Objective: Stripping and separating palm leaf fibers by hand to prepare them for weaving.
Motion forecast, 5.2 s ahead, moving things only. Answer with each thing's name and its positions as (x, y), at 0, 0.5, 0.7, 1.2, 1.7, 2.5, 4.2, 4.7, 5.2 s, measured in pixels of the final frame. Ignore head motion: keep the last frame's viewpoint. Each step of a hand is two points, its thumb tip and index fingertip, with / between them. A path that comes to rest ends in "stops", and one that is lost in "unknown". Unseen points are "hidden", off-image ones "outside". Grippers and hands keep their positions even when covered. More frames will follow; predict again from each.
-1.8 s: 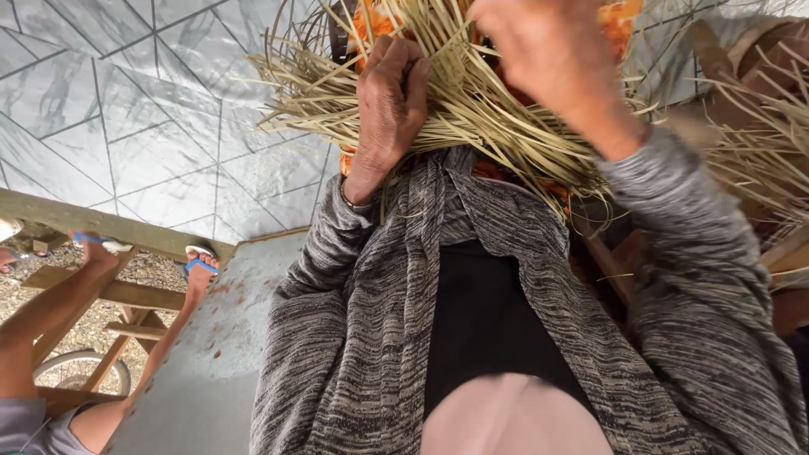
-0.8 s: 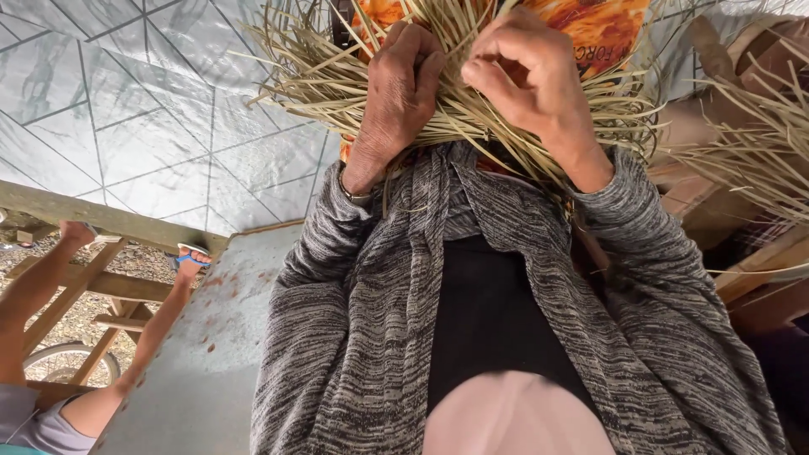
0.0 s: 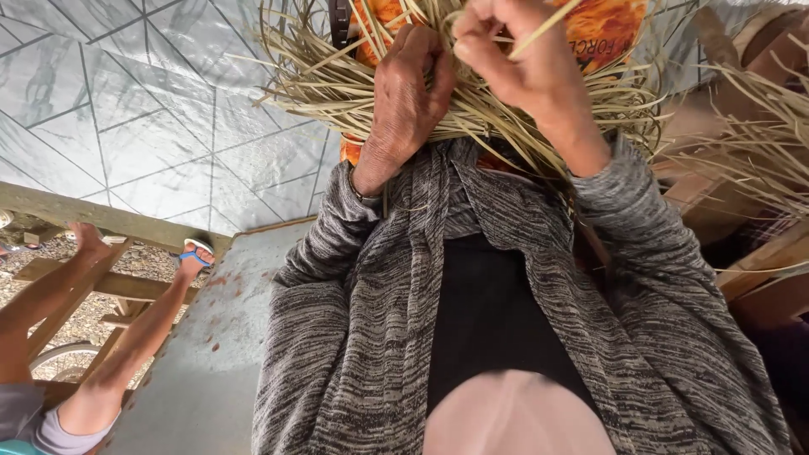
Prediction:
partly woven palm leaf piece: (453, 44) (457, 53) (464, 57) (460, 40) (462, 42) (470, 47) (479, 40) (468, 44) (466, 47)
left hand: (443, 55)/(443, 64) (445, 50)/(444, 56) (450, 48)/(447, 57) (449, 51)/(447, 60) (461, 44)/(450, 57) (464, 49)/(457, 53) (455, 46)/(478, 28) (459, 35)/(454, 55) (442, 13)/(443, 28)
right hand: (463, 42)/(464, 36) (463, 74)/(475, 77) (475, 74)/(480, 75) (474, 34)/(472, 33) (475, 67)/(478, 63) (482, 67)/(492, 64) unknown

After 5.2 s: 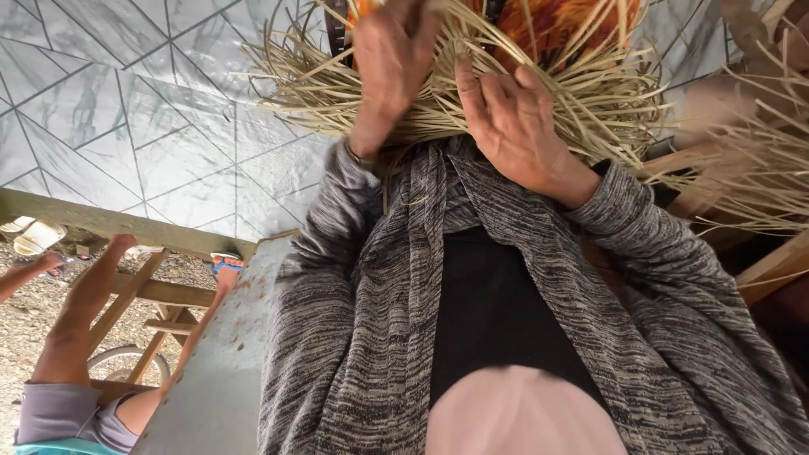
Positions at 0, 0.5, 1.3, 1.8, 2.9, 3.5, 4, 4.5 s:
partly woven palm leaf piece: (453, 44) (472, 63) (485, 50) (485, 44) (487, 39) (500, 44) (465, 28) (481, 22)
single palm leaf strip: hidden hidden hidden (676, 84) (714, 85) (715, 101) (676, 76) (588, 17)
left hand: (427, 13)/(431, 28) outside/(328, 1) (485, 48)/(458, 63) (479, 50)/(442, 81) (480, 46)/(444, 81) (499, 40)/(483, 46) (472, 38)/(442, 67) (485, 94)/(531, 70)
right hand: (484, 86)/(463, 61) (499, 106)/(476, 72) (688, 67)/(681, 73) (677, 73)/(673, 75) (740, 61)/(719, 59) (700, 118)/(746, 90) unknown

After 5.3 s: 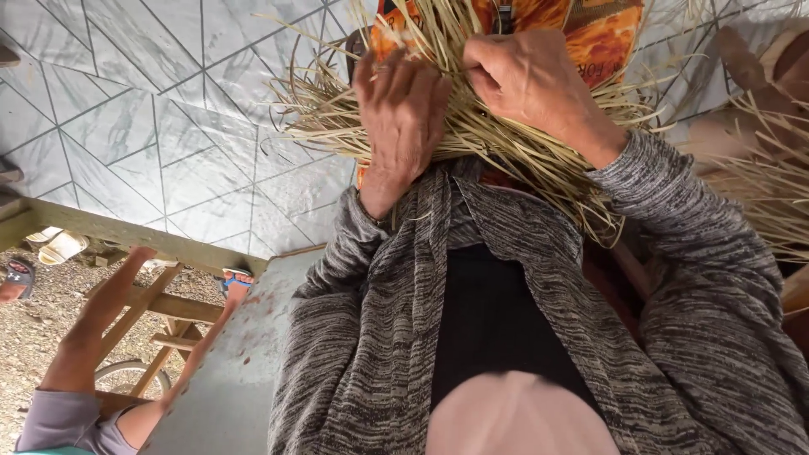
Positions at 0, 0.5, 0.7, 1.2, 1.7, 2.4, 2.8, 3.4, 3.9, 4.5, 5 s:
partly woven palm leaf piece: (458, 70) (453, 70) (454, 67) (444, 74) (461, 81) (464, 84) (457, 76) (462, 82) (506, 88) (670, 144) (667, 123)
left hand: (450, 72)/(437, 76) (448, 81)/(434, 90) (441, 71)/(438, 84) (430, 77)/(434, 85) (442, 78)/(444, 85) (439, 88)/(444, 93) (450, 83)/(453, 92) (451, 83)/(451, 95) (506, 99)/(512, 74) (660, 160)/(675, 152) (647, 151)/(634, 156)
right hand: (476, 63)/(484, 74) (481, 58)/(484, 79) (474, 62)/(477, 64) (453, 82)/(458, 81) (471, 92)/(480, 97) (479, 44)/(489, 27) (461, 73)/(466, 67) (472, 102)/(486, 93) (502, 89)/(501, 99) (669, 164)/(673, 166) (651, 148)/(660, 141)

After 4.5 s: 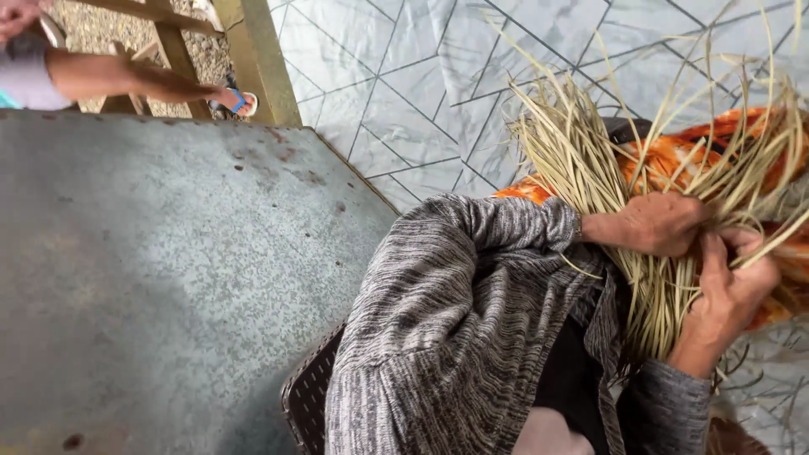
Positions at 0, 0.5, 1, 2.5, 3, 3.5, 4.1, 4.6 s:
partly woven palm leaf piece: (710, 217) (711, 199) (551, 107) (558, 101) (553, 121) (562, 124) (572, 121) (565, 119)
left hand: (694, 229)/(705, 225) (674, 218)/(662, 219) (550, 111)/(545, 128) (542, 107)/(537, 120) unknown
right hand: (714, 234)/(714, 236) (708, 217)/(713, 213) (558, 128)/(555, 118) (615, 145)/(697, 109) (563, 156)/(558, 129) (563, 160)/(569, 133) (560, 156)/(572, 134) (562, 135)/(573, 136)

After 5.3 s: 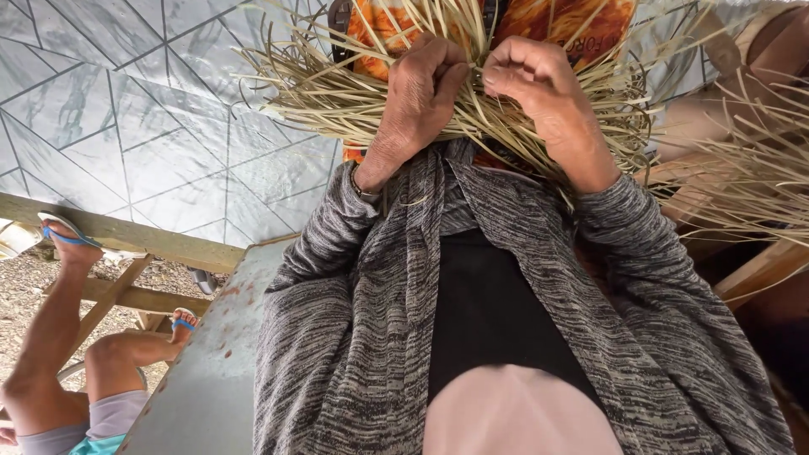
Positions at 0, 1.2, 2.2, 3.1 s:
partly woven palm leaf piece: (473, 70) (492, 65) (504, 67) (507, 56)
left hand: (462, 69)/(460, 78) (482, 68)/(485, 83) (505, 78)/(489, 87) (513, 62)/(498, 75)
right hand: (480, 76)/(484, 83) (491, 84)/(492, 90) (511, 62)/(532, 61) (516, 53)/(531, 52)

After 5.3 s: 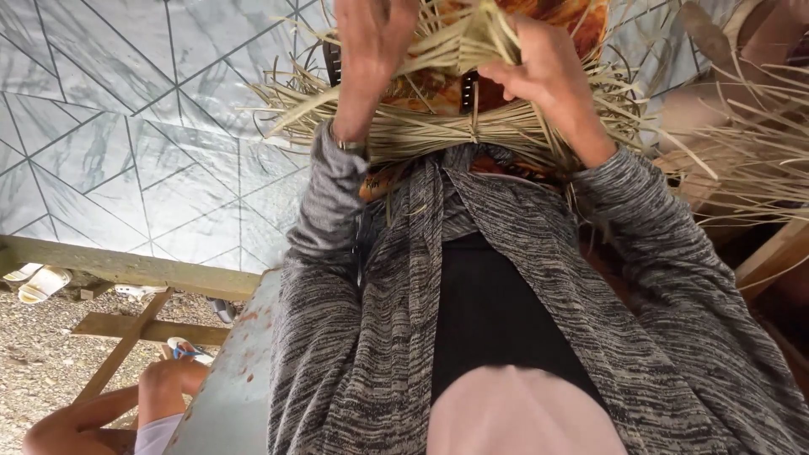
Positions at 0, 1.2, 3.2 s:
partly woven palm leaf piece: (478, 35) (453, 97) (475, 89)
left hand: (361, 2)/outside outside (469, 101)/(438, 124)
right hand: (483, 73)/(495, 42) (454, 139)/(454, 137) (668, 41)/(664, 69)

